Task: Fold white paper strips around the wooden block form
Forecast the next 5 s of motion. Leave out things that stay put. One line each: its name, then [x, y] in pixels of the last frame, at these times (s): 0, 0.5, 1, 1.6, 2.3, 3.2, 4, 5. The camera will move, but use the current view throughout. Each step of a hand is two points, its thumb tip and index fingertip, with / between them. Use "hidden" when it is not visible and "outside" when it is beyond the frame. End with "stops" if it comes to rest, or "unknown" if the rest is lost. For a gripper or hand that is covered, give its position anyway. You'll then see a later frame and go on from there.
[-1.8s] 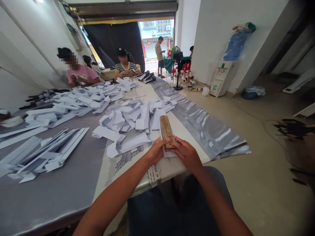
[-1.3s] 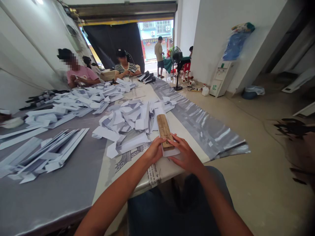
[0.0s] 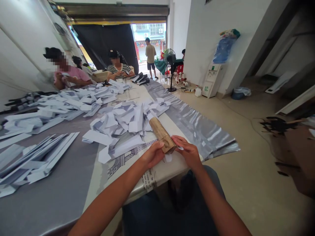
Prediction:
wooden block form: [162, 134] [163, 135] [159, 133] [163, 135] [171, 131] [171, 134] [175, 130] [173, 136]
white paper strip: [167, 156] [167, 155] [162, 149] [164, 157] [163, 130] [163, 130] [168, 129] [164, 131]
left hand: [165, 143]/[171, 140] [163, 140]/[170, 139] [158, 136]/[166, 135] [165, 144]/[171, 145] [167, 149]/[166, 133] [166, 146]/[164, 134] [172, 148]/[173, 141] [168, 152]/[174, 143]

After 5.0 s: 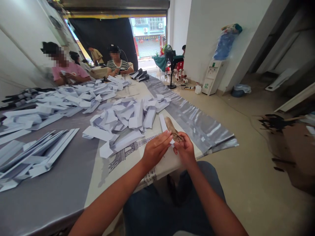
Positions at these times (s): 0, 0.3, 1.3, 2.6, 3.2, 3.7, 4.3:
wooden block form: [173, 131] [173, 130] [173, 131] [162, 131] [161, 135] [160, 138] [161, 143]
white paper strip: [164, 127] [164, 126] [166, 127] [162, 107] [158, 108] [154, 109] [159, 112]
left hand: [168, 146]/[174, 137] [168, 147]/[177, 140] [167, 144]/[171, 135] [160, 132]/[171, 134] [163, 135]/[168, 133] [162, 135]/[166, 131] [165, 136]/[167, 133]
right hand: [174, 142]/[177, 135] [175, 142]/[178, 134] [172, 143]/[177, 137] [163, 152]/[164, 148] [166, 156]/[165, 155] [165, 159]/[165, 158] [163, 116]/[164, 116]

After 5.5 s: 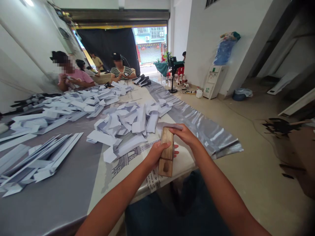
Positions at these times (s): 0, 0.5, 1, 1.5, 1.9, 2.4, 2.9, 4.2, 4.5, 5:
wooden block form: [166, 151] [165, 159] [165, 164] [157, 163] [157, 163] [157, 163] [157, 161] [158, 171] [159, 169] [163, 166]
white paper strip: [168, 127] [169, 135] [170, 140] [167, 149] [169, 148] [168, 148] [166, 152] [173, 165] [172, 161] [170, 145]
left hand: [170, 143]/[173, 142] [171, 143]/[175, 145] [170, 142]/[178, 151] [159, 137]/[173, 150] [161, 137]/[174, 152] [159, 136]/[173, 150] [157, 138]/[172, 152] [171, 151]/[174, 180] [170, 147]/[177, 172] [168, 143]/[179, 157]
right hand: [169, 130]/[164, 127] [173, 141]/[164, 131] [176, 147]/[166, 136] [167, 137]/[163, 128] [170, 132]/[165, 128] [171, 133]/[169, 131] [172, 143]/[165, 133] [187, 157]/[180, 162] [181, 151]/[178, 150] [179, 139]/[180, 145]

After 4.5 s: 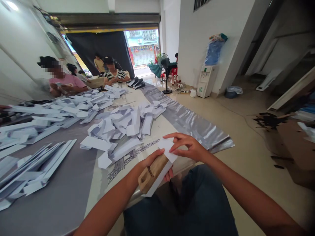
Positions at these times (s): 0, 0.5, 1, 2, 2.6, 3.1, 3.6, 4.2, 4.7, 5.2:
wooden block form: [154, 170] [158, 168] [155, 170] [154, 161] [163, 156] [171, 150] [172, 148] [172, 149] [172, 145] [170, 146]
white paper strip: [167, 162] [164, 146] [165, 151] [161, 152] [156, 135] [165, 156] [167, 153] [167, 153] [165, 149] [170, 127]
left hand: [164, 148]/[172, 173] [162, 145]/[173, 157] [160, 146]/[171, 169] [153, 140]/[167, 152] [157, 140]/[160, 136] [154, 137]/[156, 134] [155, 137]/[158, 137] [154, 138]/[154, 133] [157, 138]/[158, 135] [165, 144]/[169, 139]
right hand: [174, 152]/[172, 151] [172, 140]/[173, 146] [170, 141]/[167, 137] [164, 144]/[158, 133] [162, 148]/[161, 135] [169, 142]/[163, 137] [170, 140]/[163, 138] [170, 140]/[164, 139] [172, 138]/[167, 133] [174, 140]/[176, 130]

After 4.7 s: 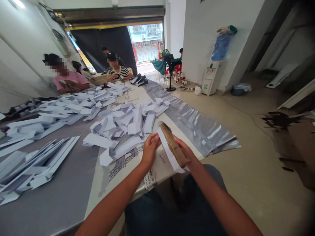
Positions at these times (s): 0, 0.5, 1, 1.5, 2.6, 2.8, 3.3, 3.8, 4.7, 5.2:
wooden block form: [174, 145] [171, 145] [170, 148] [165, 142] [163, 140] [162, 140] [168, 147] [171, 147] [172, 148] [174, 152]
white paper strip: [166, 148] [172, 126] [167, 130] [159, 143] [157, 143] [157, 140] [163, 131] [164, 148] [166, 151] [167, 155]
left hand: [158, 137]/[160, 134] [166, 144]/[170, 138] [163, 140]/[173, 140] [157, 138]/[167, 138] [155, 138]/[166, 136] [155, 138]/[163, 137] [161, 140]/[170, 139] [165, 142]/[161, 132] [154, 134]/[153, 126] [150, 144]/[154, 141]
right hand: [174, 137]/[169, 132] [175, 139]/[179, 129] [171, 141]/[171, 132] [165, 143]/[166, 131] [163, 153]/[165, 135] [163, 152]/[164, 136] [170, 140]/[169, 131] [171, 139]/[166, 131] [167, 141]/[160, 140] [165, 145]/[159, 149]

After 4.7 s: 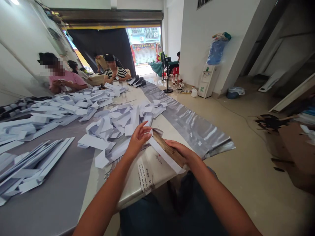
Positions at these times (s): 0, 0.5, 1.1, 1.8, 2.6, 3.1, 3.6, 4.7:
wooden block form: [170, 149] [172, 153] [173, 152] [164, 147] [163, 151] [163, 152] [175, 157] [172, 157]
white paper strip: [163, 153] [165, 157] [166, 156] [158, 152] [157, 155] [157, 157] [169, 161] [164, 157]
left hand: [152, 135]/[151, 128] [148, 146]/[152, 142] [149, 142]/[153, 140] [150, 136]/[151, 131] [149, 137]/[151, 127] [148, 134]/[147, 128] [155, 141]/[159, 140] [152, 137]/[157, 132]
right hand: [165, 143]/[157, 142] [163, 147]/[157, 150] [164, 145]/[159, 151] [159, 145]/[161, 145] [158, 149]/[158, 144] [157, 150]/[157, 149] [168, 154]/[168, 155] [164, 151]/[163, 149]

